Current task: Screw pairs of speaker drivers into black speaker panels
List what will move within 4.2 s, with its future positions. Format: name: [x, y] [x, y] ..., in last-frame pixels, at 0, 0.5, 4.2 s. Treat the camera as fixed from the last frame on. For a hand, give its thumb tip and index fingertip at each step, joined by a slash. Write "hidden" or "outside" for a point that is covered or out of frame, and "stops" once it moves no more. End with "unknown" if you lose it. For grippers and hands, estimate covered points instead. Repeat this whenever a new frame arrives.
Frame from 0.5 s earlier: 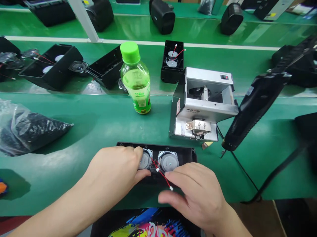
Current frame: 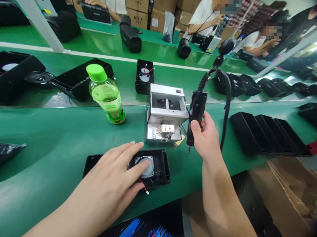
black electric screwdriver: [197, 117] [245, 113] [200, 121]
left hand: [136, 175]/[146, 166] [141, 173]/[148, 160] [144, 174]/[145, 161]

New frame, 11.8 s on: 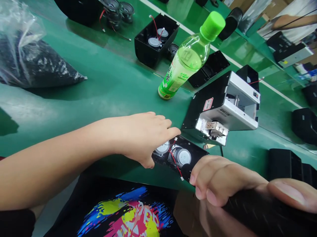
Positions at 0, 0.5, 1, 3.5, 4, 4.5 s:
black electric screwdriver: hidden [251, 212] [217, 235] hidden outside outside
left hand: [150, 163]/[172, 138] [150, 164]/[174, 137] [147, 167]/[173, 139] [149, 146]/[161, 141] stops

